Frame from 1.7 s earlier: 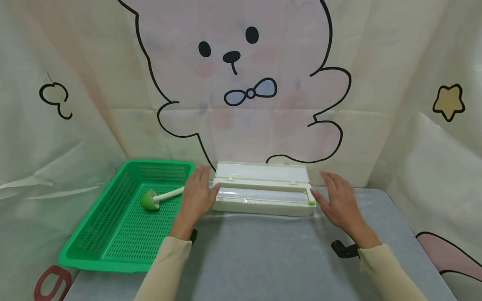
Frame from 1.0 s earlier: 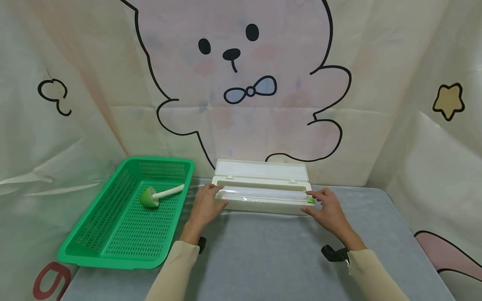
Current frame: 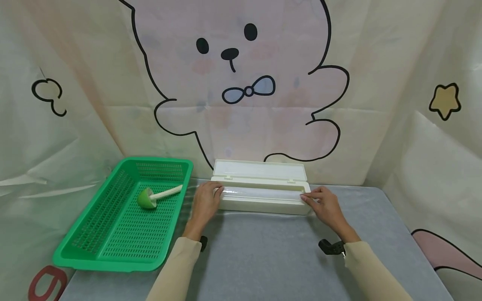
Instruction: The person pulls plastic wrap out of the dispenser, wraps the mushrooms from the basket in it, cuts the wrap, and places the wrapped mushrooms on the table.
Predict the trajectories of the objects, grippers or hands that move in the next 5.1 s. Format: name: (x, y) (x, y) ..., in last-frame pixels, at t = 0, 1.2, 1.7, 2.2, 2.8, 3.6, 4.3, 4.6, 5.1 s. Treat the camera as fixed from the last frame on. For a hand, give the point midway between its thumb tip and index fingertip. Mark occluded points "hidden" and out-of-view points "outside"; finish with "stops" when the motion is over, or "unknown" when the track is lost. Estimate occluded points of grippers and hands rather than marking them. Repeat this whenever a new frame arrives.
clear plastic wrap sheet: (262, 194) (263, 179) (263, 177) (264, 174) (264, 172) (264, 195) (262, 234) (260, 237) (260, 241)
left hand: (226, 188) (224, 164) (222, 156) (221, 152) (217, 149) (220, 189) (227, 264) (227, 267) (230, 251)
right hand: (306, 198) (315, 171) (318, 163) (324, 157) (331, 155) (327, 197) (307, 274) (297, 273) (292, 254)

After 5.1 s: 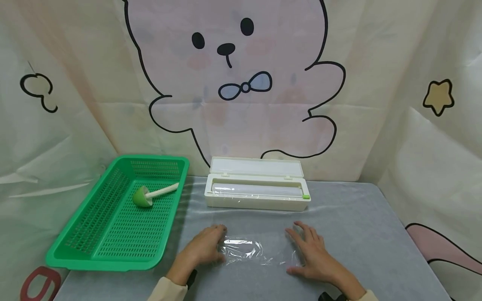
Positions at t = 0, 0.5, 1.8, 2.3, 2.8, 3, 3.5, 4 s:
green-capped toy mushroom: (149, 196) (149, 196) (149, 196) (150, 195) (148, 189) (147, 180) (176, 175) (211, 192)
left hand: (228, 249) (225, 227) (149, 182) (146, 192) (144, 185) (144, 176) (175, 172) (215, 190)

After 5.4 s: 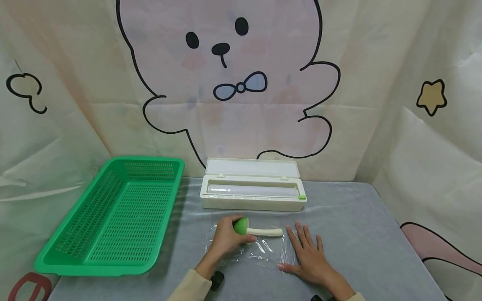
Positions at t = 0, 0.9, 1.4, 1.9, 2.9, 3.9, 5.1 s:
green-capped toy mushroom: (250, 231) (249, 230) (250, 231) (250, 231) (251, 224) (251, 224) (251, 216)
clear plastic wrap sheet: (260, 243) (260, 243) (257, 243) (256, 240) (259, 229) (256, 219) (256, 213)
left hand: (253, 230) (249, 228) (227, 265) (219, 258) (221, 236) (219, 221) (220, 210)
right hand: (287, 248) (290, 257) (291, 273) (296, 268) (305, 243) (304, 220) (297, 213)

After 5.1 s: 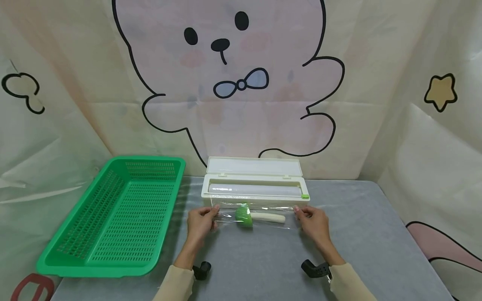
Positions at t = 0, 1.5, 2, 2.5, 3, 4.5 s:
green-capped toy mushroom: (253, 216) (255, 189) (255, 185) (256, 184) (257, 198) (254, 223)
clear plastic wrap sheet: (258, 214) (259, 191) (259, 186) (260, 185) (261, 197) (259, 220)
left hand: (221, 210) (217, 177) (216, 172) (215, 171) (217, 185) (220, 222)
right hand: (300, 212) (306, 181) (308, 175) (311, 174) (310, 187) (306, 227)

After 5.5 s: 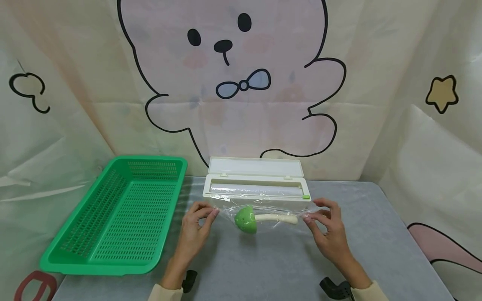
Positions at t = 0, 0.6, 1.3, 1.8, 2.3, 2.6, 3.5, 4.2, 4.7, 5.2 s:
green-capped toy mushroom: (257, 218) (258, 210) (255, 209) (255, 213) (254, 214) (255, 213) (255, 206) (257, 194) (255, 213) (254, 218)
clear plastic wrap sheet: (261, 215) (262, 210) (259, 211) (259, 214) (258, 215) (258, 214) (258, 208) (259, 196) (258, 213) (257, 220)
left hand: (221, 214) (219, 205) (220, 210) (221, 211) (220, 213) (218, 215) (219, 203) (218, 186) (217, 211) (219, 215)
right hand: (307, 219) (312, 210) (300, 211) (302, 210) (296, 213) (297, 216) (300, 201) (302, 188) (302, 210) (298, 219)

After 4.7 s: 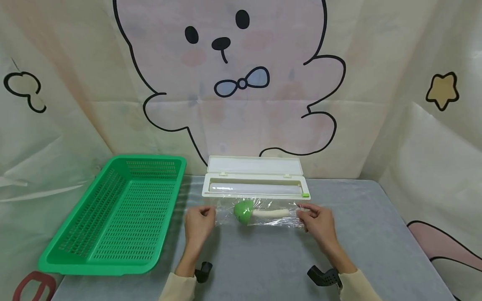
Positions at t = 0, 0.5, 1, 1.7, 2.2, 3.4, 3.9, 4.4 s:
clear plastic wrap sheet: (258, 212) (257, 219) (256, 218) (258, 219) (264, 221) stops
left hand: (216, 211) (218, 214) (219, 212) (219, 212) (218, 194) (273, 189) (299, 192) (303, 196)
right hand: (302, 209) (297, 218) (297, 218) (307, 194) stops

